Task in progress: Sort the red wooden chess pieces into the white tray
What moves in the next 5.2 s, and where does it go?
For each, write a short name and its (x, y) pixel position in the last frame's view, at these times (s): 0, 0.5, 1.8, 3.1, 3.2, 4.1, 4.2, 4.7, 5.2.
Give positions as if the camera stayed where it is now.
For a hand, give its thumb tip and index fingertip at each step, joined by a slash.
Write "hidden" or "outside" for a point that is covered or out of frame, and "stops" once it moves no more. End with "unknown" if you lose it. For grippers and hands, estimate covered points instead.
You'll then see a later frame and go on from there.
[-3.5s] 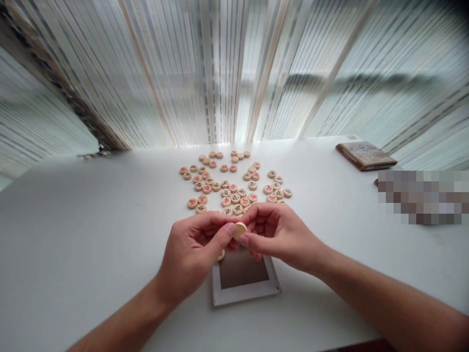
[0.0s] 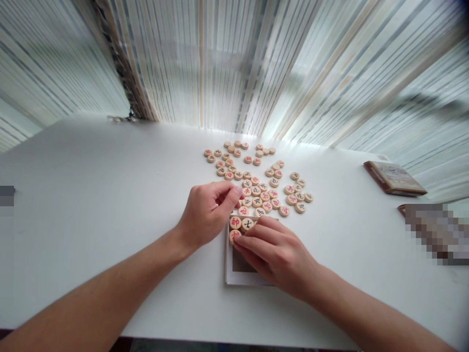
left hand: (241, 188)/(241, 207) (239, 187)/(240, 205) (229, 185)/(227, 185) (226, 186)/(227, 186) (226, 187)/(227, 187) (226, 184)/(227, 184) (226, 184)/(226, 184) (227, 183)/(228, 184) (223, 180)/(228, 180)
right hand: (239, 243)/(234, 246) (243, 242)/(240, 243) (289, 185)/(283, 191) (292, 182)/(285, 183) (291, 182)/(285, 183) (298, 177)/(291, 177) (298, 177)/(291, 177) (279, 173)/(276, 170) (268, 172)/(261, 169)

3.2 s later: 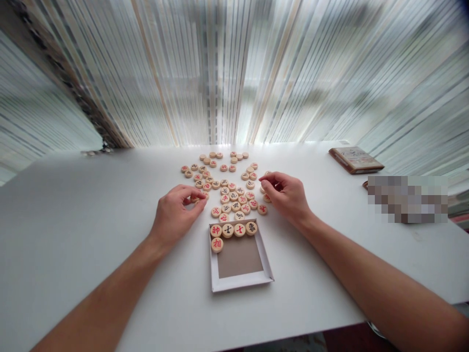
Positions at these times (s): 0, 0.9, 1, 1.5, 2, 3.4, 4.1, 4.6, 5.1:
round wooden chess piece with black horse character: (245, 177) (245, 177) (245, 177) (245, 177) (245, 175) (238, 214) stops
left hand: (204, 199)/(206, 199) (203, 197)/(205, 196) (202, 196)/(204, 196) (204, 196)/(206, 196) (199, 193)/(204, 193) (237, 227)/(235, 212) (232, 223)/(239, 214) (236, 225)/(242, 216) (238, 227)/(240, 209)
right hand: (262, 183)/(259, 184) (268, 177)/(264, 177) (268, 177)/(264, 178) (253, 176)/(250, 174) (244, 177)/(238, 175) (237, 204)/(250, 232) (234, 214)/(234, 228) (233, 216)/(236, 229) (235, 221)/(229, 215)

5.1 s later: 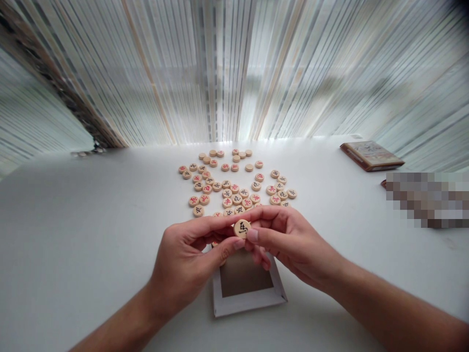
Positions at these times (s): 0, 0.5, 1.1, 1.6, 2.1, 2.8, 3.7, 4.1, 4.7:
round wooden chess piece with black horse character: (243, 229) (248, 233) (248, 240) (249, 238) (246, 235) (248, 239) (248, 234) (246, 229) (242, 225)
left hand: (244, 241)/(246, 219) (239, 243)/(253, 225) (247, 250)/(253, 233) (247, 249)/(260, 231) (241, 247)/(250, 224) (244, 251)/(255, 227) (241, 246)/(254, 221) (239, 239)/(247, 223) (233, 234)/(240, 222)
right hand: (241, 238)/(234, 227) (232, 254)/(241, 234) (239, 238)/(252, 244) (235, 252)/(249, 242) (240, 257)/(242, 237) (242, 255)/(252, 245) (242, 263)/(245, 233) (238, 261)/(242, 237) (239, 247)/(238, 225)

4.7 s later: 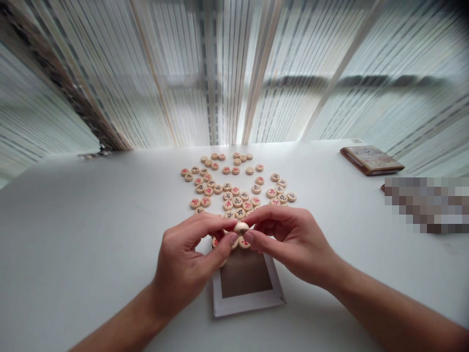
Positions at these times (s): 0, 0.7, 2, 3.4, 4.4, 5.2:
round wooden chess piece with black horse character: (241, 228) (242, 228) (240, 230) (247, 240) (245, 236) (247, 239)
left hand: (233, 237)/(240, 225) (238, 238)/(240, 219) (237, 231)/(245, 219) (242, 248)/(256, 230) (241, 244)/(250, 226) (242, 246)/(253, 229)
right hand: (238, 248)/(237, 228) (242, 238)/(234, 217) (240, 244)/(244, 229) (236, 255)/(248, 246) (241, 249)/(246, 242) (245, 236)/(249, 244)

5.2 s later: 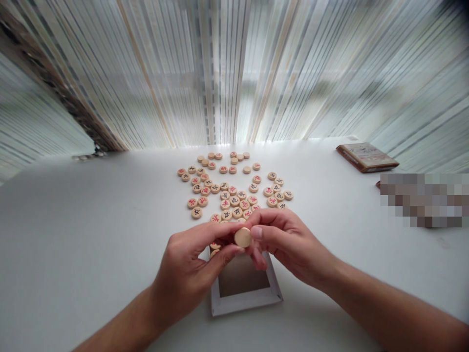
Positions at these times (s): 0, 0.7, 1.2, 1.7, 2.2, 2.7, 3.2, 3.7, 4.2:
round wooden chess piece with black horse character: (243, 238) (243, 237) (236, 232) (238, 240) (235, 233) (236, 229) (237, 237) (236, 247) (236, 269)
left hand: (238, 245)/(249, 228) (236, 245)/(246, 227) (235, 244)/(242, 227) (237, 244)/(244, 235) (236, 240)/(241, 229) (236, 228)/(243, 256) (238, 230)/(240, 240) (216, 213)/(224, 224) (213, 212)/(220, 225)
right hand: (241, 235)/(245, 243) (237, 251)/(243, 242) (238, 246)/(234, 229) (234, 250)/(243, 239) (235, 251)/(235, 230) (239, 241)/(236, 227) (238, 248)/(231, 232) (240, 254)/(228, 247) (235, 271)/(235, 276)

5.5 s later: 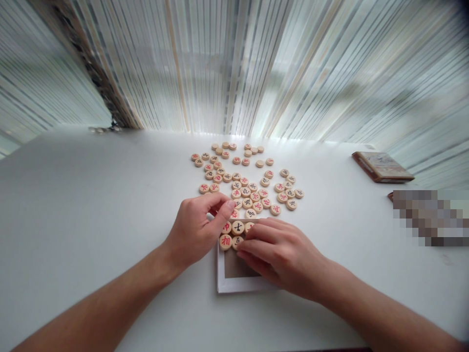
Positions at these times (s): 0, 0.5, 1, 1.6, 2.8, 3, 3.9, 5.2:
round wooden chess piece with black character: (251, 214) (251, 214) (251, 214) (251, 214) (265, 208) (265, 208) (255, 210) (255, 224)
left hand: (233, 202)/(234, 216) (220, 186)/(220, 194) (207, 178)/(208, 182) (212, 183)/(211, 186) (220, 192)/(220, 192) (219, 193)/(221, 192) (240, 208)/(243, 209) (252, 225)/(263, 217)
right hand: (242, 247)/(245, 257) (290, 177)/(287, 185) (301, 167)/(295, 171) (296, 170)/(289, 176) (275, 205)/(260, 206) (267, 209)/(259, 206) (256, 218)/(257, 210) (250, 230)/(258, 231)

